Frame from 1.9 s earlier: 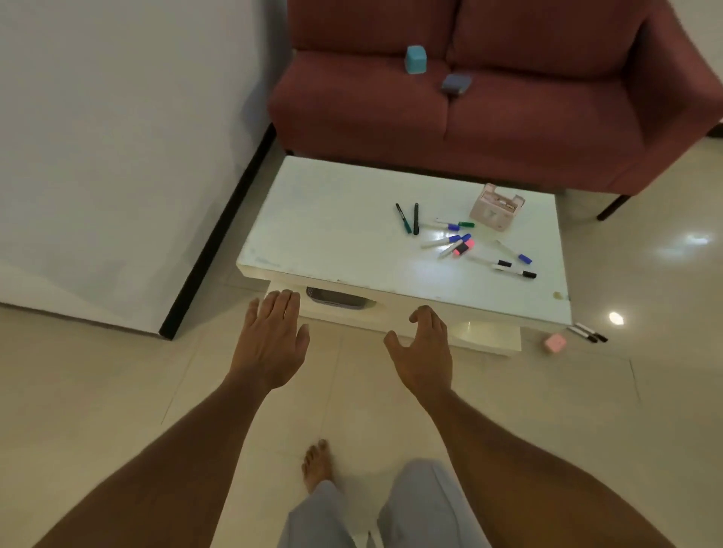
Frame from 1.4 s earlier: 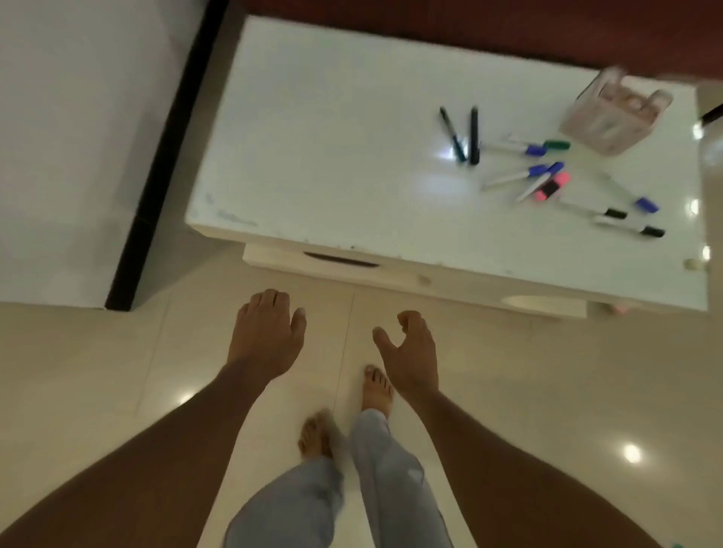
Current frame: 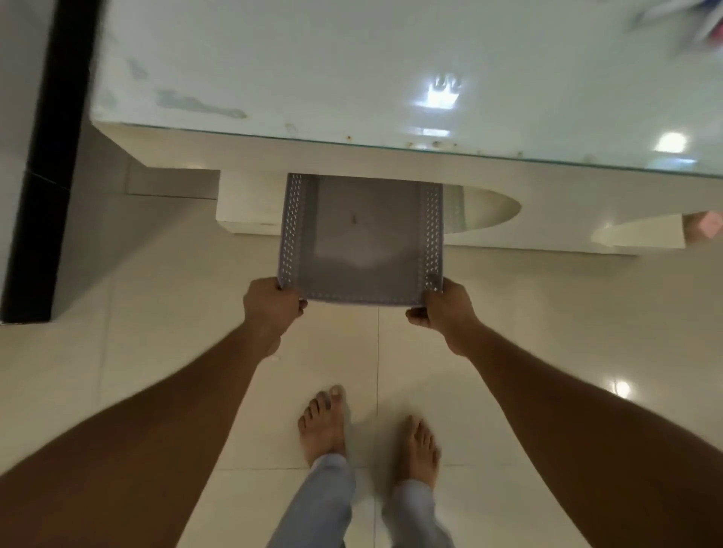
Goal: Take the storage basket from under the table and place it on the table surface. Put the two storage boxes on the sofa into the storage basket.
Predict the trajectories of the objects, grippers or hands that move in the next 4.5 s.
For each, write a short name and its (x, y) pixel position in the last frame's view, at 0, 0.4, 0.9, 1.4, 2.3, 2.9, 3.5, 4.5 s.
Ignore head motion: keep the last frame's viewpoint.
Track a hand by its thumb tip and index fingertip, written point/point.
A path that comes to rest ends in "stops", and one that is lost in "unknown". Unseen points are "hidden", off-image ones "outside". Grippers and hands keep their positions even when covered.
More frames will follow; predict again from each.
gray perforated storage basket: (361, 237) (362, 326) (451, 308) outside outside stops
left hand: (299, 287)/(304, 290) (266, 438)/(277, 437) outside outside outside unknown
right hand: (419, 287)/(416, 286) (445, 425)/(434, 415) outside (541, 22)/(510, 16) (623, 32)/(598, 57) unknown

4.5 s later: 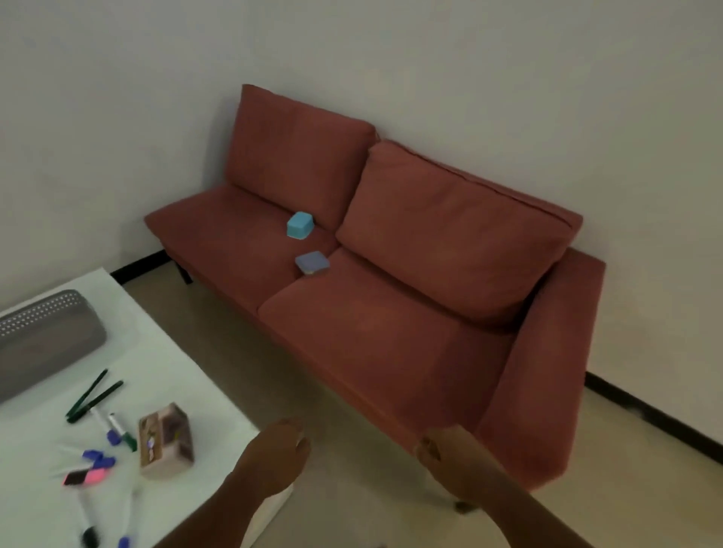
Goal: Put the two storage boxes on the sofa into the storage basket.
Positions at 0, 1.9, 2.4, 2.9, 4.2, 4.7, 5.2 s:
teal box with white lid: (299, 225) (301, 223) (282, 226) (240, 225) (55, 331) (68, 335) (59, 335)
square box with gray-blue lid: (312, 263) hidden (330, 252) (261, 235) (57, 323) (69, 327) (59, 320)
left hand: (308, 434)/(302, 441) (305, 221)/(289, 227) (284, 228)/(278, 224) (220, 211)/(224, 218) (45, 330)/(52, 341) (68, 332)/(68, 339) (79, 317)/(48, 332)

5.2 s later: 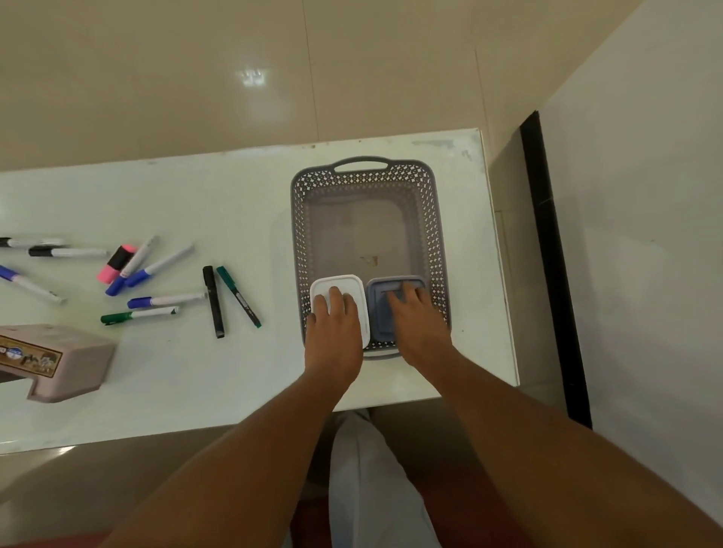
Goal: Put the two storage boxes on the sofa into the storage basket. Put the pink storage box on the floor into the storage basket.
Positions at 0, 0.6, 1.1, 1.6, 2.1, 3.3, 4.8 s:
left hand: (350, 341)/(344, 294) (339, 343)/(334, 301) (151, 401)/(147, 354) outside outside outside (28, 259)/(32, 260)
right hand: (397, 336)/(392, 289) (407, 335)/(394, 296) (220, 357)/(215, 319) outside outside outside (29, 259)/(43, 273)

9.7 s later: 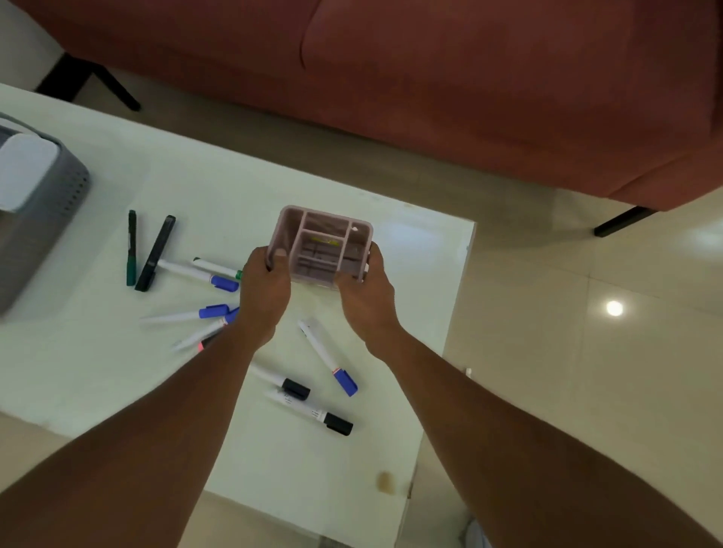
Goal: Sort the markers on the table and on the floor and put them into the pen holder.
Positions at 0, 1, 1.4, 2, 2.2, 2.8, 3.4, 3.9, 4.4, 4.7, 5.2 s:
white marker with blue cap: (465, 393) (465, 393) (466, 383) (494, 424) (502, 425) (555, 375) (328, 288) (310, 242) (333, 233) (299, 235) (313, 243)
white marker with black cap: (498, 432) (498, 432) (498, 432) (508, 437) (515, 427) (568, 356) (343, 297) (318, 240) (327, 207) (339, 221) (348, 227)
white marker with black cap: (515, 432) (515, 432) (509, 422) (529, 450) (537, 447) (586, 397) (376, 262) (356, 218) (359, 216) stops
left hand: (279, 250)/(284, 262) (482, 413)/(483, 407) (474, 395)/(460, 383) (497, 426)/(503, 424) (496, 432)/(499, 427) (561, 389)/(561, 386) (360, 301)/(350, 308) (333, 244)/(320, 233) (335, 238)/(337, 228) (319, 238)/(310, 218) (333, 240)/(319, 231)
right hand: (341, 268)/(348, 242) (546, 443)/(538, 434) (521, 435)/(519, 427) (520, 448)/(514, 446) (527, 446)/(524, 445) (587, 400)/(578, 395) (371, 255)/(365, 249) (348, 222)/(352, 217) (344, 225)/(326, 197) (336, 216)/(333, 199) (363, 234)/(356, 219)

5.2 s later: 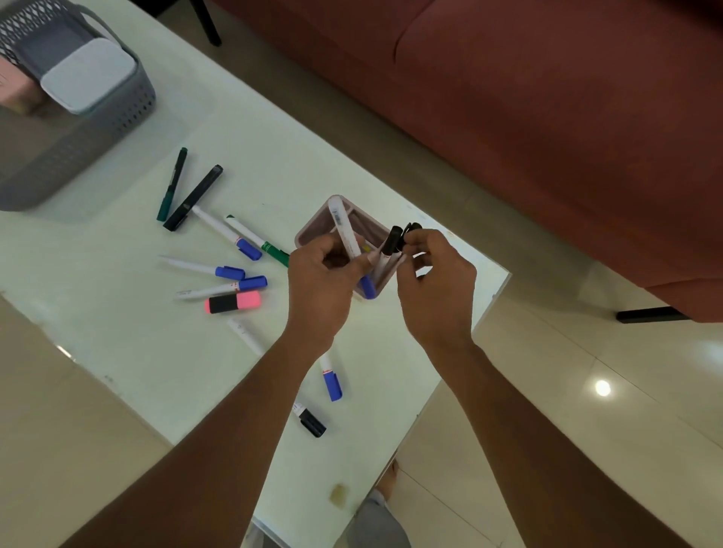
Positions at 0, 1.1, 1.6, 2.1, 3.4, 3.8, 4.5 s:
white marker with blue cap: (351, 246) (381, 264) (389, 253) (356, 294) stops
white marker with black cap: (391, 243) (369, 287) stops
white marker with blue cap: (330, 379) (330, 379) (330, 379) (330, 379) (322, 358) (334, 357) (405, 230)
white marker with black cap: (249, 338) (249, 338) (249, 338) (249, 338) (270, 345) (277, 345) (386, 219)
left hand: (372, 252)/(362, 237) (375, 285)/(373, 262) (397, 256)/(391, 238) (375, 292)/(368, 271) (253, 391)/(280, 359) (255, 360)/(272, 346) (379, 234)/(384, 230)
right hand: (403, 256)/(401, 238) (373, 269)/(380, 248) (405, 255)/(394, 234) (382, 285)/(368, 267) (326, 391)/(334, 385) (347, 373)/(353, 352) (413, 226)/(413, 205)

